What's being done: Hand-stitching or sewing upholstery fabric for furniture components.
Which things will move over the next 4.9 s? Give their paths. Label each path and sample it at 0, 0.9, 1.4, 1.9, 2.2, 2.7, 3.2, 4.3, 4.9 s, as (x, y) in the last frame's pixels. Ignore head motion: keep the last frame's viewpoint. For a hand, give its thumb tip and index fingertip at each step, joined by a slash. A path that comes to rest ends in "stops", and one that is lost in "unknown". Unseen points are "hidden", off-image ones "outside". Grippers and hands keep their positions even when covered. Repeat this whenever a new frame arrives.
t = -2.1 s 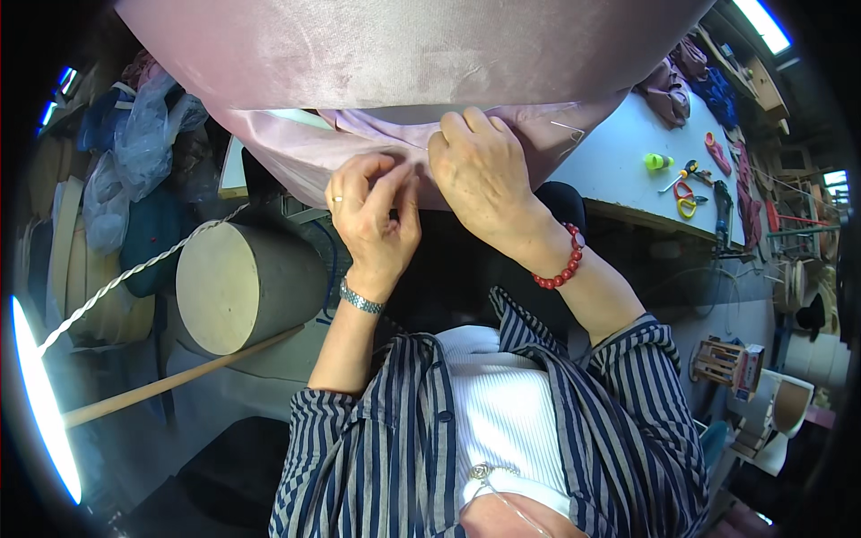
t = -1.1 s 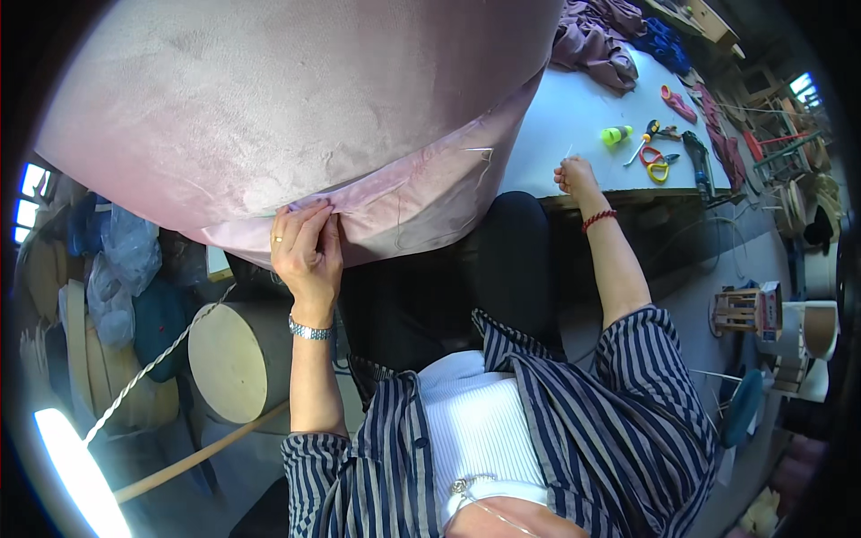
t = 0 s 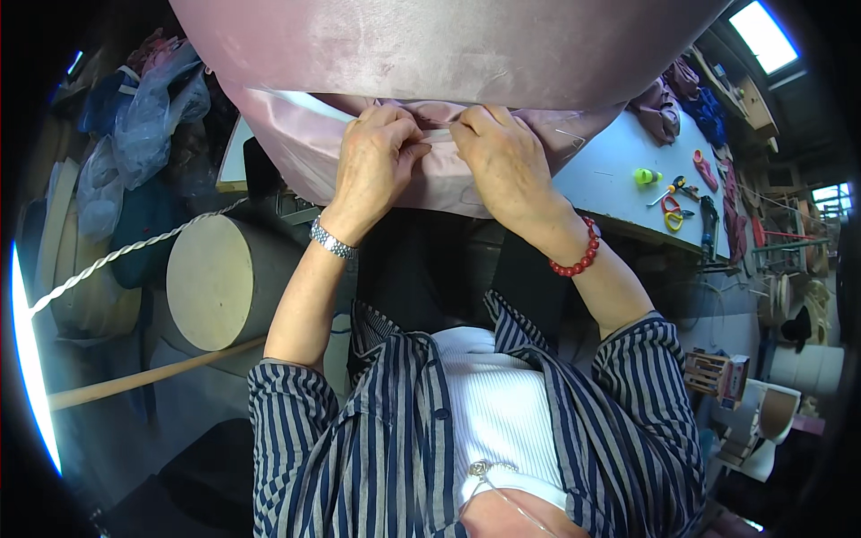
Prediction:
pink velvet upholstery cover: (430, 74) (431, 76) (434, 74) (437, 72) (436, 83) (478, 41) (528, 42) (536, 20) (541, 9)
left hand: (423, 146)/(416, 132) (424, 128)/(416, 123) (423, 129)/(414, 133) (429, 136)/(415, 144) (461, 154)/(446, 159) (437, 134)/(430, 123) (445, 124)/(444, 109) (442, 108)/(440, 96) (450, 108)/(442, 100)
right hand: (467, 147)/(460, 133) (457, 129)/(466, 122) (472, 134)/(488, 113) (474, 129)/(501, 131) (502, 144)/(531, 151) (481, 140)/(504, 138) (482, 131)/(499, 129) (476, 115)/(493, 112) (486, 109)/(497, 109)

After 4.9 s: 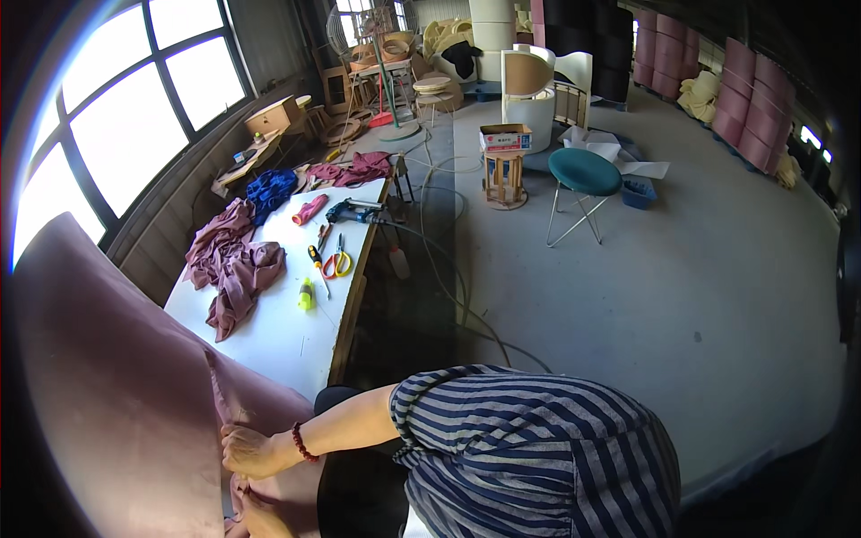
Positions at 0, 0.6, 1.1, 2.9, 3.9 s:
pink velvet upholstery cover: (168, 417) (168, 415) (174, 413) (202, 499) (227, 507)
left hand: (247, 494)/(244, 494) (236, 504)/(220, 500) (246, 510)/(236, 513) outside (263, 529)/(250, 517)

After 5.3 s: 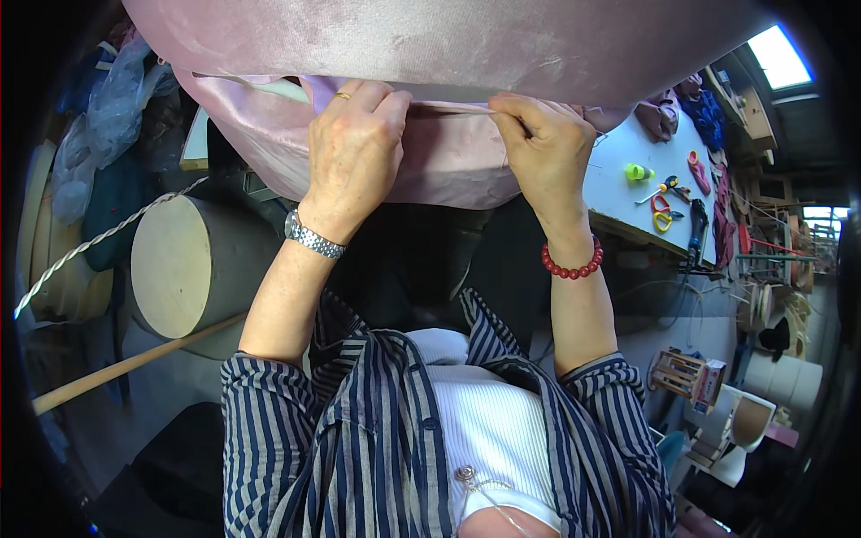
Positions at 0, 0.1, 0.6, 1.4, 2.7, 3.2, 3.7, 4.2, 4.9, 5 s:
pink velvet upholstery cover: (437, 61) (440, 61) (437, 63) (435, 68) (432, 85) (428, 84) (434, 84) (429, 88) (425, 100) (428, 100)
left hand: (398, 108)/(407, 96) (393, 111)/(409, 94) (397, 134)/(399, 128) (399, 127)/(404, 115) (388, 153)/(412, 136) (393, 124)/(408, 117) (386, 128)/(401, 121) (393, 154)/(413, 124) (385, 174)/(425, 142) (386, 175)/(427, 143)
right hand: (497, 108)/(492, 106) (502, 108)/(495, 107) (504, 115)/(495, 103) (498, 115)/(491, 110) (491, 132)/(485, 124) (483, 126)/(485, 112) (489, 124)/(490, 110) (488, 127)/(482, 123) (492, 145)/(483, 146) (492, 146)/(482, 144)

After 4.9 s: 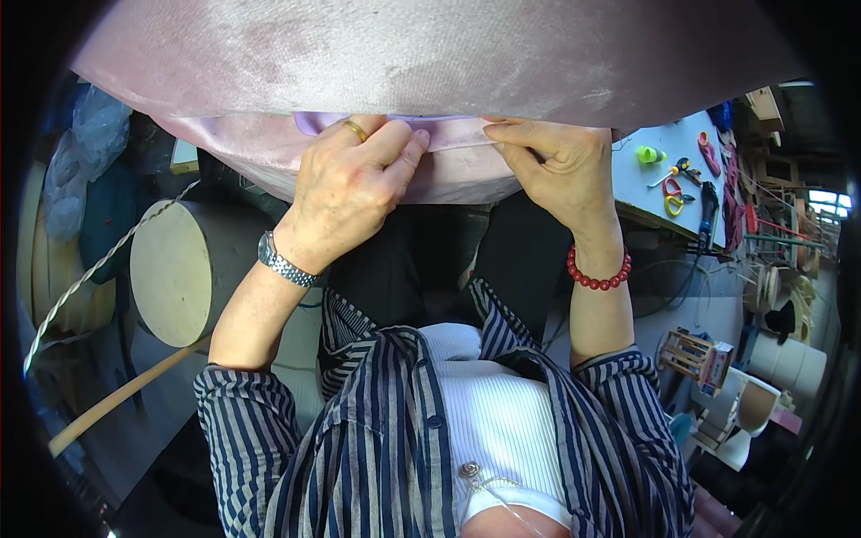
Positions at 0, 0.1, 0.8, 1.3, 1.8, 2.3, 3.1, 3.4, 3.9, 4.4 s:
pink velvet upholstery cover: (424, 86) (427, 86) (425, 74) (426, 69) (437, 72) (428, 72) (431, 74) (428, 74) (430, 76) (437, 82)
left hand: (383, 169)/(426, 133) (385, 170)/(428, 134) (433, 179)/(447, 122) (430, 178)/(463, 121) (433, 179)/(471, 124) (428, 181)/(468, 126) (431, 184)/(469, 127) (444, 185)/(476, 121) (442, 176)/(478, 114) (433, 170)/(474, 120)
right hand: (500, 133)/(490, 134) (500, 134)/(489, 132) (509, 125)/(493, 119) (536, 137)/(524, 115) (522, 153)/(523, 128) (501, 154)/(497, 135) (610, 145)/(619, 131) (607, 136)/(613, 122) (469, 191)/(494, 127) (457, 200)/(451, 144)

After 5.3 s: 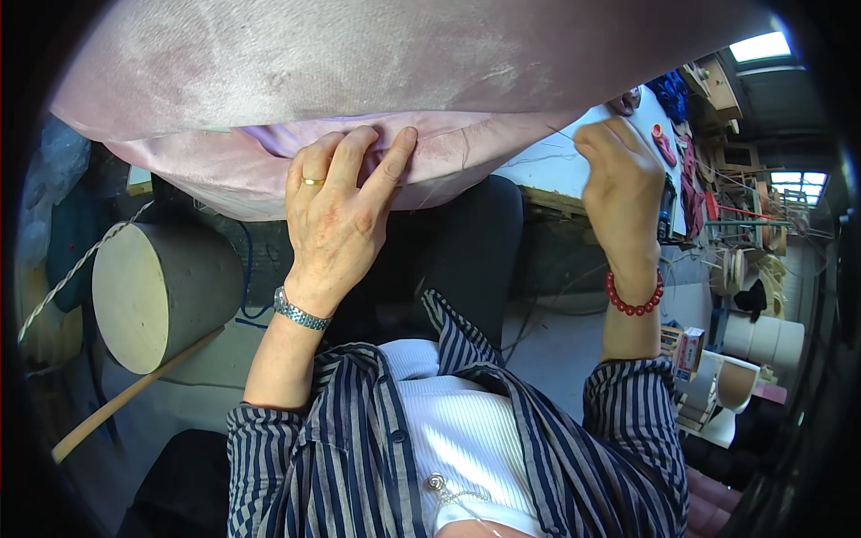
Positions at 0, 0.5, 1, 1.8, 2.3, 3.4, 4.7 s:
sewing needle with thread: (564, 133) (683, 243) (704, 264) (489, 121) (488, 120) (482, 123) (459, 126)
right hand: (590, 150)/(584, 141) (726, 237)/(721, 222) (742, 260)/(739, 259) (533, 123)/(502, 111) (541, 128)/(496, 108) (518, 119)/(491, 113) (471, 122)/(471, 111)

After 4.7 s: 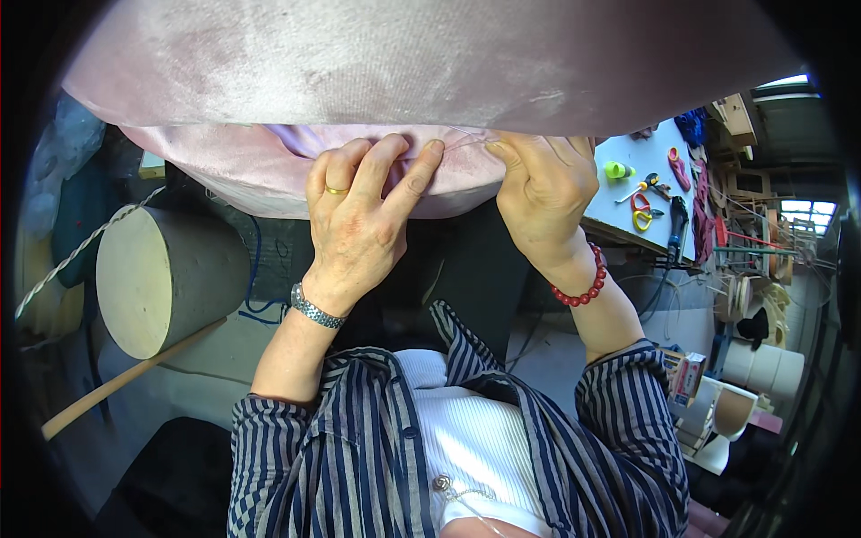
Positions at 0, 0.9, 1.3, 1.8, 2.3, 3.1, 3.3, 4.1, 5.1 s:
pink velvet upholstery cover: (410, 91) (393, 85) (398, 88) (404, 92) (412, 92) (407, 92) (403, 93) (401, 92) (389, 83)
sewing needle with thread: (482, 143) (423, 141) (574, 205) (537, 179) (507, 160) (497, 143) (496, 144) (490, 149) (367, 198)
left hand: (393, 193)/(435, 147) (406, 199)/(430, 164) (396, 195)/(430, 152) (425, 197)/(429, 151) (413, 198)/(428, 151) (413, 194)/(427, 151) (412, 195)/(427, 151) (411, 196)/(429, 152) (417, 202)/(418, 173)
right hand: (494, 139)/(496, 128) (431, 161)/(423, 148) (694, 217)/(695, 190) (813, 298)/(810, 291) (543, 176)/(531, 164) (530, 154)/(506, 143) (527, 150)/(506, 142) (513, 139)/(509, 141) (380, 179)/(367, 168)

